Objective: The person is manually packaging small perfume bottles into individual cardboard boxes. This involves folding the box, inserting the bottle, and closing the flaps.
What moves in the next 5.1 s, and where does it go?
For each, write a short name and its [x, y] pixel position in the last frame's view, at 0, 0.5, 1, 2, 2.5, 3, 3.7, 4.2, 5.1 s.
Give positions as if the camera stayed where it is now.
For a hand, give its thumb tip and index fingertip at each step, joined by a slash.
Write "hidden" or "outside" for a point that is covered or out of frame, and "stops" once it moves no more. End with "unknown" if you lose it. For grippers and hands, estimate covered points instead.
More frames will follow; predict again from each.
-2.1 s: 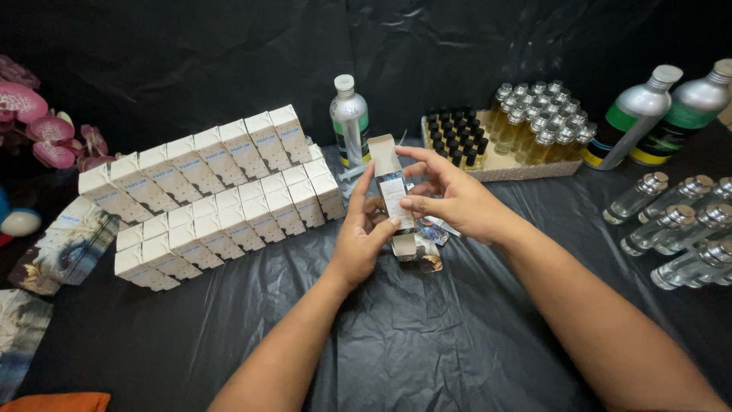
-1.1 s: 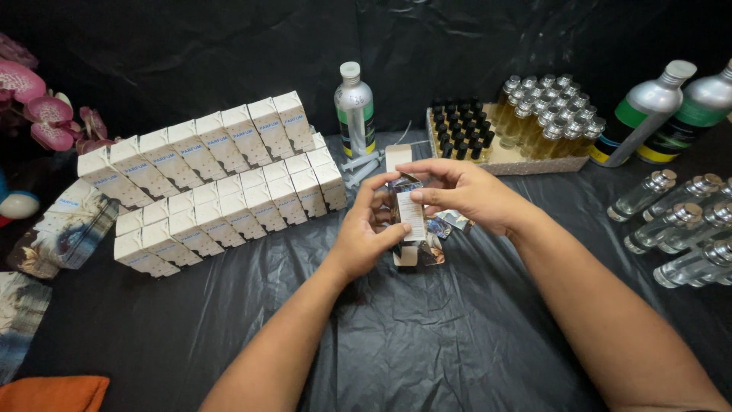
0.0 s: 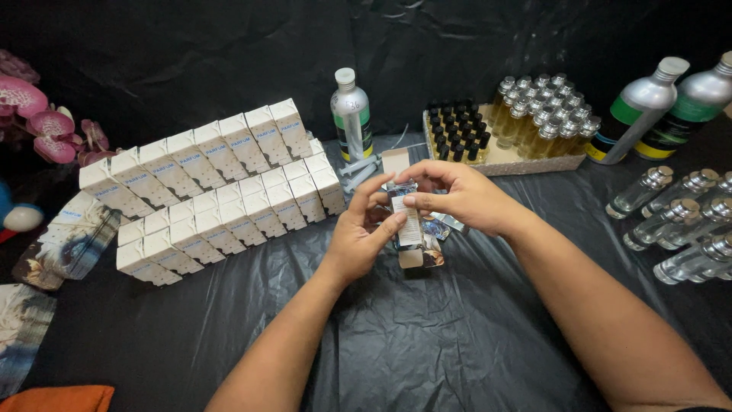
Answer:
printed cardboard perfume box: [406, 219] [419, 231] [424, 234] [414, 227] [409, 224] [396, 209] [415, 208] [411, 209] [404, 208]
small black-capped perfume bottle: [484, 141] [484, 141] [484, 141] [484, 141] [484, 141] [484, 141] [485, 139] [486, 138] [481, 122]
left hand: [401, 216]/[390, 177] [419, 229]/[417, 192] [421, 232]/[421, 197] [412, 224]/[407, 190] [403, 219]/[390, 189] [391, 205]/[373, 169] [415, 229]/[405, 199] [414, 232]/[400, 205] [408, 224]/[396, 198]
right hand: [405, 201]/[398, 182] [435, 143]/[415, 150] [406, 176]/[406, 166] [420, 174]/[396, 172] [411, 183]/[396, 177] [403, 200]/[393, 155] [440, 156]/[435, 129] [483, 142]/[484, 128] [487, 119]/[491, 99]

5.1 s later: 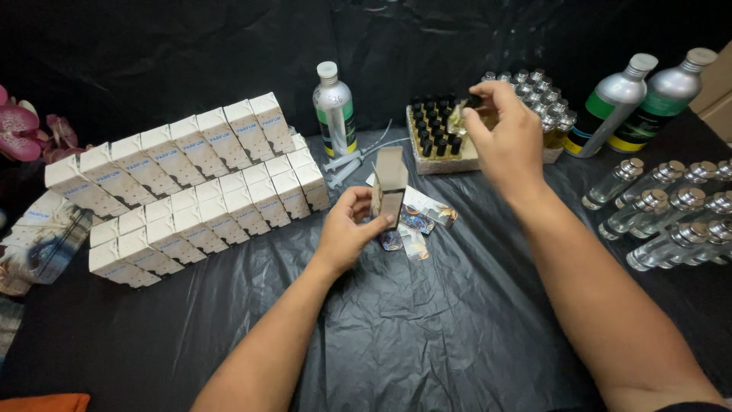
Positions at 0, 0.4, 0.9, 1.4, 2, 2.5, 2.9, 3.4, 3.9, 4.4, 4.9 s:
printed cardboard perfume box: [389, 203] [387, 206] [385, 211] [384, 210] [380, 208] [385, 212] [388, 217] [400, 224] [402, 226] [395, 221] [391, 217]
small black-capped perfume bottle: [462, 116] [397, 161] [382, 180] [385, 185] hidden hidden hidden hidden hidden hidden hidden
left hand: [393, 218]/[380, 192] [389, 218]/[376, 187] [390, 216]/[374, 193] [388, 213]/[373, 189] [384, 210]/[349, 160] [388, 214]/[368, 167] [387, 216]/[380, 183] [401, 223]/[395, 191] [404, 226]/[399, 192] [397, 221]/[391, 189] [392, 216]/[374, 188]
right hand: [469, 113]/[472, 93] [404, 152]/[404, 127] [384, 178]/[382, 159] [388, 181]/[380, 167] [383, 194]/[386, 155] [386, 193]/[385, 173] [389, 189]/[394, 161] [391, 165]/[389, 159] [388, 170]/[390, 160] [401, 169]/[390, 164] [399, 180]/[383, 174]

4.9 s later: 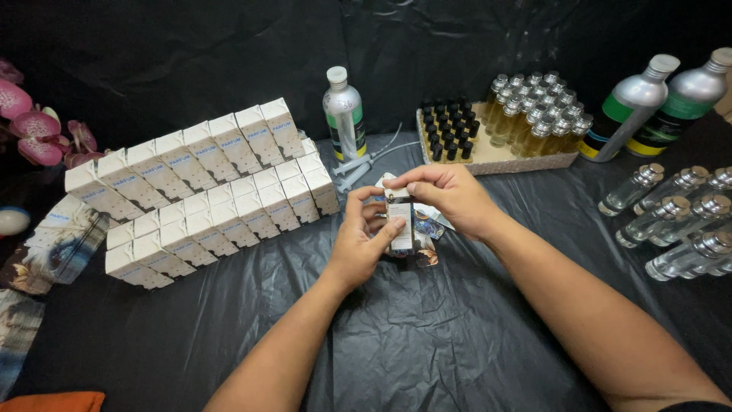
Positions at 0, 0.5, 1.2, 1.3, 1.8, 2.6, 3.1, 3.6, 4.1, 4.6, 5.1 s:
printed cardboard perfume box: [399, 223] [400, 224] [392, 202] [390, 198] [385, 192] [389, 208] [385, 205] [271, 151] [283, 144] [291, 144] [291, 144]
left hand: [400, 222]/[382, 193] [400, 223]/[382, 191] [378, 198]/[376, 184] [383, 204]/[377, 184] [399, 210]/[361, 181] [390, 210]/[381, 180] [383, 206]/[374, 177] [274, 158]/[239, 125] [287, 155]/[270, 121] [294, 152]/[280, 123] [289, 147]/[279, 122]
right hand: [407, 185]/[391, 179] [396, 197]/[390, 187] [397, 188]/[395, 160] [401, 183]/[398, 157] [391, 192]/[389, 163] [393, 219]/[388, 148] [423, 175]/[422, 174] [438, 170]/[436, 175] stops

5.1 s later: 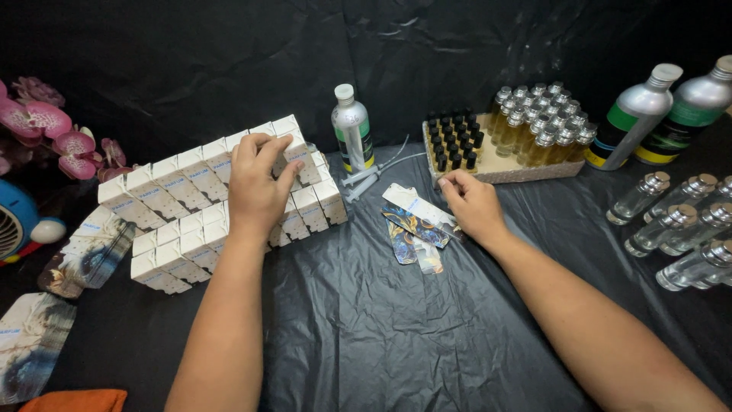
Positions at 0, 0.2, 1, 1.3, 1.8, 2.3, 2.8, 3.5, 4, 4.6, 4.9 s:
printed cardboard perfume box: [416, 215] [416, 215] [416, 215] [416, 215] [415, 212] [416, 200] [410, 206] [392, 225] [392, 227] [397, 238] [403, 227]
left hand: [298, 161]/[288, 139] [299, 165]/[289, 138] [297, 161]/[277, 133] [369, 201]/[368, 187] [401, 232]/[394, 225] [400, 220]/[390, 217] [399, 213]/[387, 212] [392, 215]/[393, 190] [389, 218]/[396, 197] [400, 223]/[406, 199] [409, 223]/[391, 195]
right hand: [443, 183]/[441, 185] [443, 183]/[441, 184] [443, 184]/[439, 185] [442, 186]/[440, 186] [414, 231]/[424, 200] [426, 201]/[428, 192] [414, 206]/[426, 206] [402, 220]/[408, 182] [408, 204]/[419, 182] [402, 222]/[414, 212] [399, 213]/[413, 200]

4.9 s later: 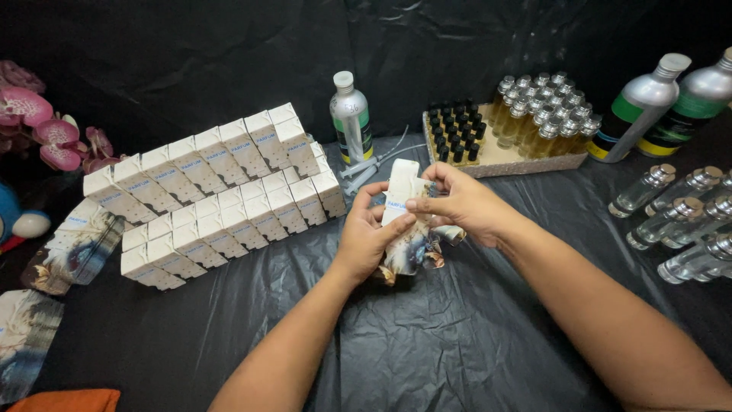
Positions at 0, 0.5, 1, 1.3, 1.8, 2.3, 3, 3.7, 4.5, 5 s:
printed cardboard perfume box: [405, 221] [409, 189] [417, 196] [417, 196] [415, 193] [412, 207] [408, 216] [408, 222] [419, 231] [418, 232]
left hand: [412, 217]/[392, 187] [411, 213]/[411, 214] [417, 219]/[416, 223] [411, 219]/[407, 225] [356, 195]/[386, 189] [411, 213]/[378, 161] [408, 215]/[391, 168] [404, 214]/[396, 180] [415, 225]/[410, 193] [415, 224]/[407, 194]
right hand: [402, 206]/[415, 193] [407, 206]/[412, 192] [415, 189]/[414, 178] [449, 211]/[406, 160] [434, 211]/[413, 175] [408, 234]/[393, 197] [417, 193]/[406, 158] [413, 197]/[407, 181] [421, 176]/[416, 167] [412, 182]/[407, 173]

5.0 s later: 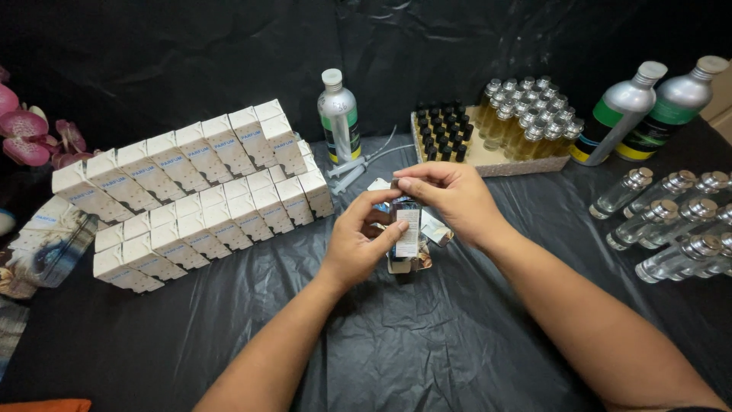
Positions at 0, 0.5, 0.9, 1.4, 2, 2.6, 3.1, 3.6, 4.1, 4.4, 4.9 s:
printed cardboard perfume box: [406, 231] [409, 233] [404, 228] [402, 227] [398, 222] [411, 211] [399, 209] [398, 208] [397, 209] [390, 207] [396, 214]
small black-capped perfume bottle: [467, 133] [467, 133] [467, 133] [467, 133] [467, 133] [467, 133] [467, 133] [466, 126] [476, 129] [439, 137] [412, 179]
left hand: [403, 223]/[396, 193] [405, 226]/[399, 195] [399, 220]/[388, 191] [397, 218]/[388, 191] [389, 210]/[376, 170] [409, 238]/[396, 205] [401, 231]/[386, 209] [399, 232]/[384, 210] [399, 231]/[385, 208] [396, 227]/[385, 202] [398, 236]/[386, 200]
right hand: [401, 180]/[396, 171] [409, 179]/[402, 172] [410, 179]/[394, 173] [408, 189]/[394, 180] [399, 205]/[385, 165] [426, 180]/[418, 142] [472, 146]/[469, 128] [466, 133]/[465, 123] [477, 134]/[478, 121] [453, 131]/[450, 107] [419, 174]/[414, 151]

